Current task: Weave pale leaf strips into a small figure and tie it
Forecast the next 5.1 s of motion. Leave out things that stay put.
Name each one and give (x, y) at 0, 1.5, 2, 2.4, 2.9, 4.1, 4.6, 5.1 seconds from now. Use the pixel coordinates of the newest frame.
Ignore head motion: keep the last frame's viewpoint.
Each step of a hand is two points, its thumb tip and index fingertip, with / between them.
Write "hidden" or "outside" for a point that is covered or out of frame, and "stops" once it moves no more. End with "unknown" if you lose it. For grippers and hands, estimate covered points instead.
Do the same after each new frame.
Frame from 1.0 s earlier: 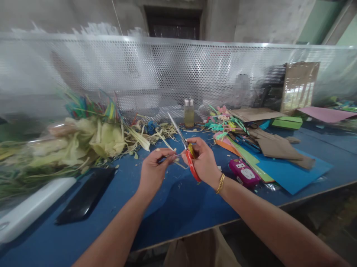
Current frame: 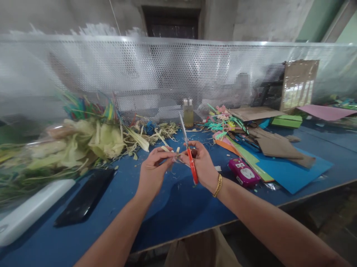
red and yellow scissors: (189, 151) (212, 186) (211, 184) (210, 182) (210, 184) (170, 160) (164, 199) (170, 245)
pale woven leaf figure: (177, 155) (177, 156) (177, 157) (178, 158) (178, 158) (157, 164) (151, 191) (151, 208)
left hand: (177, 159)/(176, 157) (176, 158)/(174, 156) (177, 158)/(174, 157) (177, 159)/(175, 158) (177, 159)/(176, 158) (161, 170)/(148, 157) (154, 195)/(152, 195) (160, 211)/(154, 210)
right hand: (178, 156)/(186, 146) (207, 191)/(200, 193) (205, 188)/(202, 195) (204, 186)/(198, 191) (202, 187)/(199, 190) (159, 170)/(169, 152) (154, 201)/(165, 169) (151, 225)/(164, 182)

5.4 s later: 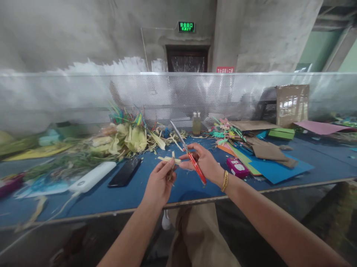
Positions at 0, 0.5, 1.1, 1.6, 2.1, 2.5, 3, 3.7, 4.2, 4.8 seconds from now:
red and yellow scissors: (190, 154) (191, 150) (191, 162) (194, 163) (197, 150) (197, 152) (205, 152) stops
pale woven leaf figure: (172, 160) (167, 156) (169, 159) (171, 158) (172, 151) (173, 148) (176, 149) (179, 150) stops
left hand: (176, 161)/(172, 164) (171, 154)/(167, 157) (172, 156)/(169, 159) (174, 156)/(171, 159) (173, 150)/(169, 152) (176, 147)/(171, 150) (176, 148)/(174, 151) (179, 150)/(176, 150) (180, 151)/(177, 150) (179, 152)/(179, 154)
right hand: (179, 167)/(185, 151) (186, 157)/(187, 149) (188, 171)/(187, 165) (191, 172)/(190, 169) (195, 152)/(200, 148) (198, 152)/(200, 153) (179, 151)/(180, 151) stops

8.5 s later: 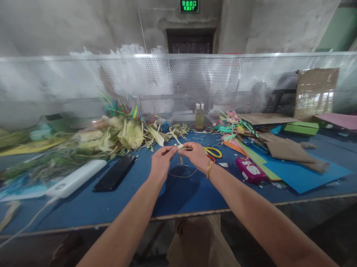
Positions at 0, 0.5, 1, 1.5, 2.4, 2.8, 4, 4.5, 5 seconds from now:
pale woven leaf figure: (180, 148) (178, 150) (178, 149) (176, 147) (173, 147) (174, 149) (176, 150) stops
right hand: (177, 152)/(179, 151) (178, 151)/(178, 148) (180, 148)/(181, 150) (183, 144)/(182, 147) (187, 142)/(185, 144) (182, 148)/(182, 144) (181, 148)/(182, 151) stops

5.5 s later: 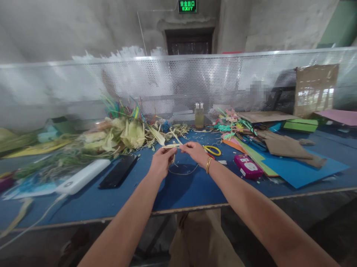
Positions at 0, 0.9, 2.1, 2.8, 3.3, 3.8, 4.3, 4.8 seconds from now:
red and yellow scissors: (209, 151) (204, 152) (204, 145) (181, 164) (181, 162) (181, 161) (187, 169) (180, 174)
pale woven leaf figure: (174, 148) (170, 149) (166, 146) (163, 141) (165, 144) (166, 145) stops
left hand: (178, 149)/(173, 149) (175, 148)/(170, 145) (170, 144)/(163, 141) (165, 141)/(158, 140) (169, 143)/(163, 140) (170, 143)/(163, 140) (171, 144)/(167, 141) (173, 146)/(167, 145)
right hand: (180, 147)/(181, 151) (215, 152)/(214, 151) (198, 142)/(201, 146) (177, 162)/(183, 167) (177, 159)/(182, 163) (176, 159)/(182, 165) (185, 167)/(189, 174) (173, 173)/(182, 178)

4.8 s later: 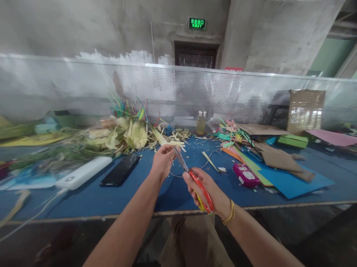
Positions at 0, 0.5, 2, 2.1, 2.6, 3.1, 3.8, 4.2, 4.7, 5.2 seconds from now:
red and yellow scissors: (191, 174) (186, 171) (205, 160) (205, 160) (216, 163) stops
pale woven leaf figure: (174, 145) (173, 146) (176, 147) (176, 147) (178, 149) (180, 153) stops
left hand: (179, 150)/(174, 148) (181, 150)/(174, 149) (182, 150)/(176, 150) (182, 150)/(176, 150) (183, 152)/(179, 152) (183, 152)/(178, 155) (183, 157)/(180, 157) (183, 154)/(180, 156) stops
right hand: (182, 175)/(187, 181) (176, 172)/(183, 177) (206, 163)/(208, 159) (206, 163)/(207, 160) (180, 151)/(180, 148) (181, 152)/(182, 150) stops

